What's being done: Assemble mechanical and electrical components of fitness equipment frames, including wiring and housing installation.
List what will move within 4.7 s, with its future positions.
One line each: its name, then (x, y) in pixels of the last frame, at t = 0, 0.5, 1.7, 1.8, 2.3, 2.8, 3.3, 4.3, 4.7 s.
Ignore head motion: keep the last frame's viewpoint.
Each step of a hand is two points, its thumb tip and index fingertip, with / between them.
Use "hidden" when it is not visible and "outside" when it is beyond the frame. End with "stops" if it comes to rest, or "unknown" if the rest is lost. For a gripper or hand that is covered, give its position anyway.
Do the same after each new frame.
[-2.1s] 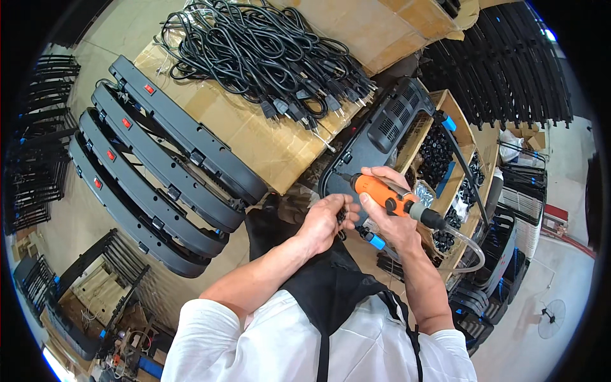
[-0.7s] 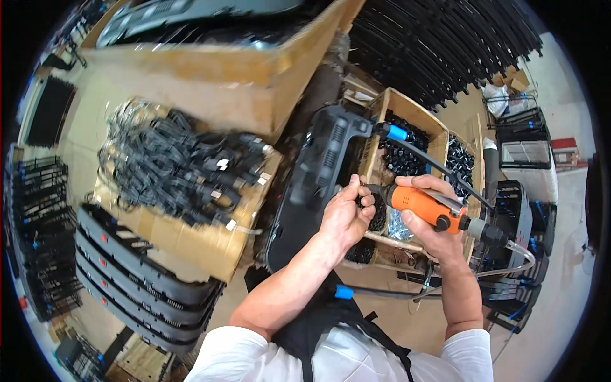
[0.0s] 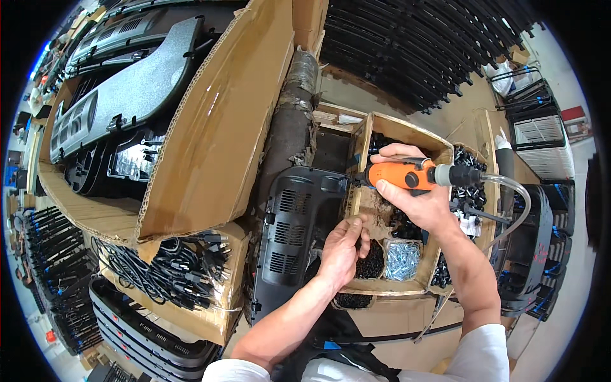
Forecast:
orange pneumatic screwdriver: (403, 176) (388, 172) (396, 175) (396, 174) (355, 151) (344, 152) (361, 183) (297, 185) (288, 185)
handful of small black screws: (359, 241) (350, 236) (343, 198) (341, 198) (344, 222) (330, 234) (317, 224) (315, 229) (329, 279)
left hand: (358, 219)/(368, 220) (347, 216)/(356, 213) (328, 177)/(339, 177) (327, 176)/(339, 176) (334, 202)/(345, 201) (324, 211)/(333, 210) (299, 202)/(312, 202) (302, 212)/(312, 207) (320, 264)/(332, 260)
right hand: (382, 186)/(387, 153) (366, 188)/(366, 155) (371, 192)/(372, 152) (368, 190)/(369, 150) (330, 170)/(331, 136) (323, 175)/(322, 151) (333, 201)/(334, 158) (274, 204)/(275, 180) (266, 206)/(269, 183)

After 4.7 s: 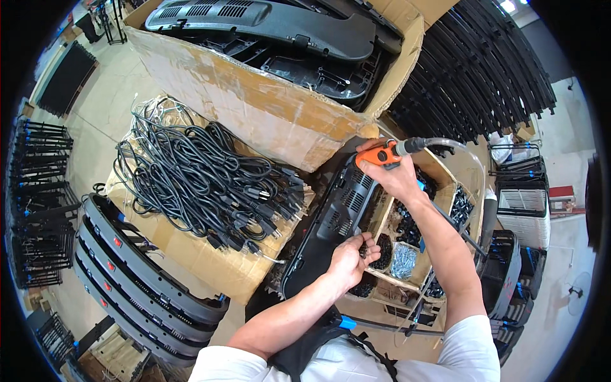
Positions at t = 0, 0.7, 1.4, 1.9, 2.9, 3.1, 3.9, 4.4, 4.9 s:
orange pneumatic screwdriver: (380, 156) (468, 347) (385, 305) (389, 292) stops
black frame with vented plastic housing: (332, 222) (332, 222) (354, 238) (369, 272) outside (66, 364) (133, 339) (129, 322) outside
handful of small black screws: (364, 250) (359, 283) hidden hidden hidden hidden hidden hidden hidden
left hand: (360, 234)/(369, 235) (367, 274)/(368, 278) (367, 313)/(347, 315) (375, 312)/(367, 309) outside outside (120, 271)/(119, 266) (136, 259)/(130, 256) (232, 332)/(229, 334)
right hand: (363, 164)/(365, 151) (456, 347)/(470, 330) (385, 301)/(381, 299) (418, 321)/(412, 321) unknown

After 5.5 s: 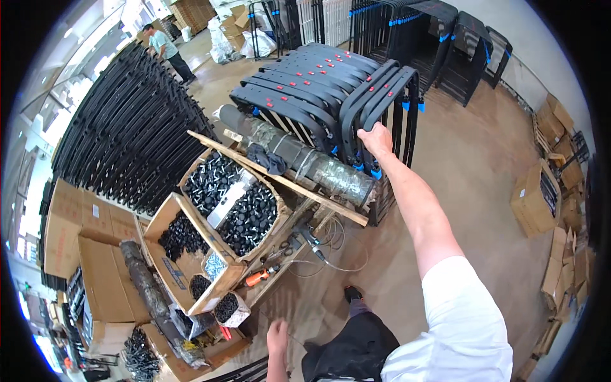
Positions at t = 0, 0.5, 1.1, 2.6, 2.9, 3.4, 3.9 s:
black tubular frame with blue tape: (396, 110) (422, 179) (270, 245) (198, 208) (193, 192) stops
black pneumatic drill: (307, 237) (307, 237) hidden (311, 214) (333, 249) (347, 177) (345, 179)
left hand: (282, 327)/(281, 325) (417, 199)/(416, 206) (284, 306)/(281, 309) (167, 349)/(160, 350) (206, 270)/(208, 265) (361, 159)/(375, 167) (359, 172)/(366, 174)
right hand: (357, 131)/(368, 131) (418, 244)/(413, 245) (387, 272)/(375, 275) (299, 238)/(307, 218) (344, 262)/(348, 249) (362, 199)/(375, 206) (353, 199)/(365, 203)

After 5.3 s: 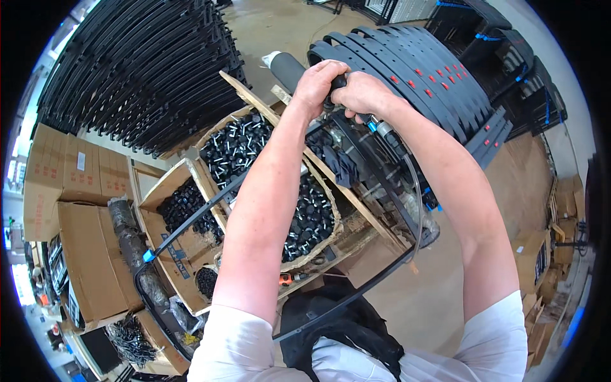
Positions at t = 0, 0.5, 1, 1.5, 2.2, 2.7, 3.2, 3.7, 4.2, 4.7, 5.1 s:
black pneumatic drill: (339, 86) (342, 90) (348, 90) (316, 95) (194, 180) (199, 187) (199, 186) (217, 227) (311, 351) (307, 349) (305, 345)
left hand: (344, 66)/(351, 70) (346, 71)/(351, 74) (351, 70)/(354, 72) (318, 70)/(323, 71) (181, 165)/(190, 160) (188, 173)/(197, 168) (187, 173)/(196, 169) (204, 219)/(213, 212) (311, 351)/(317, 345) (305, 350)/(309, 343) (302, 345)/(307, 338)
right hand: (340, 101)/(347, 108) (340, 104)/(352, 112) (347, 107)/(347, 108) (317, 113)/(322, 113) (199, 194)/(217, 194) (200, 202)/(218, 192) (211, 204)/(218, 201) (229, 248)/(250, 239) (316, 361)/(334, 356) (315, 359)/(324, 341) (314, 357)/(325, 344)

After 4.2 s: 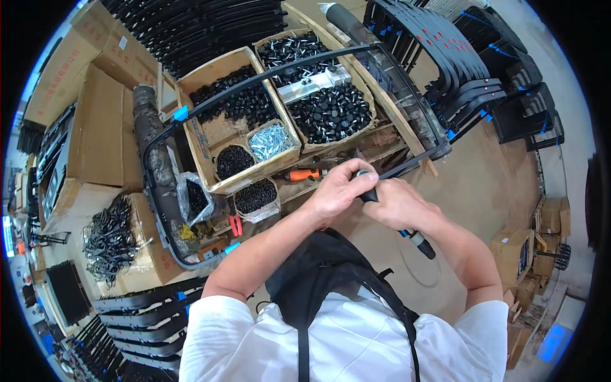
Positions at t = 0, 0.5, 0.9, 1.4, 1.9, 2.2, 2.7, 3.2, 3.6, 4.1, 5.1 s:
black pneumatic drill: (368, 191) (360, 196) (356, 194) (363, 192) (266, 161) (212, 169) (208, 163) stops
left hand: (375, 177)/(377, 177) (364, 185)/(366, 180) (359, 182)/(362, 179) (368, 180)/(370, 177) (246, 138)/(250, 140) (201, 152)/(205, 166) (198, 148)/(201, 160) (197, 149)/(200, 162) (196, 147)/(199, 160) (197, 146)/(195, 158) (202, 146)/(193, 160)
right hand: (372, 205)/(387, 208) (367, 210)/(373, 196) (363, 213)/(370, 206) (368, 210)/(368, 199) (283, 181)/(273, 143) (221, 182)/(208, 156) (217, 177)/(210, 153) (217, 177)/(211, 154) (218, 176)/(212, 153) (217, 172)/(208, 144) (216, 174)/(207, 157)

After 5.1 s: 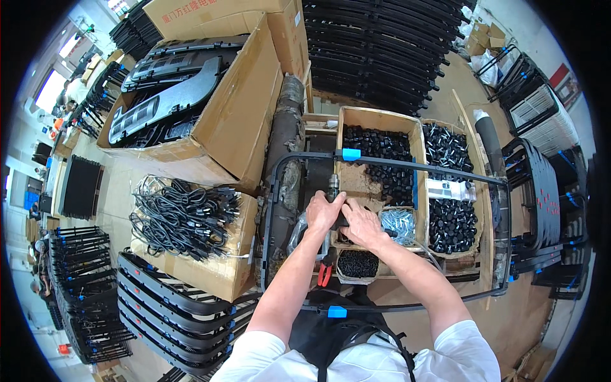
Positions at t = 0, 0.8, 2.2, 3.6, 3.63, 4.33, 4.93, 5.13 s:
black pneumatic drill: (339, 211) (347, 211) (353, 209) (324, 336) stops
left hand: (345, 195)/(321, 196) (354, 196)/(336, 201) (358, 195)/(339, 194) (324, 325)/(321, 328) (324, 325)/(320, 328) (324, 323)/(318, 324) (326, 319)/(317, 317) (326, 319)/(317, 318)
right hand: (344, 230)/(346, 210) (356, 231)/(362, 209) (358, 227)/(359, 209) (329, 350)/(332, 332) (329, 350)/(332, 332) (327, 349)/(334, 329) (328, 346)/(334, 326) (327, 346)/(330, 333)

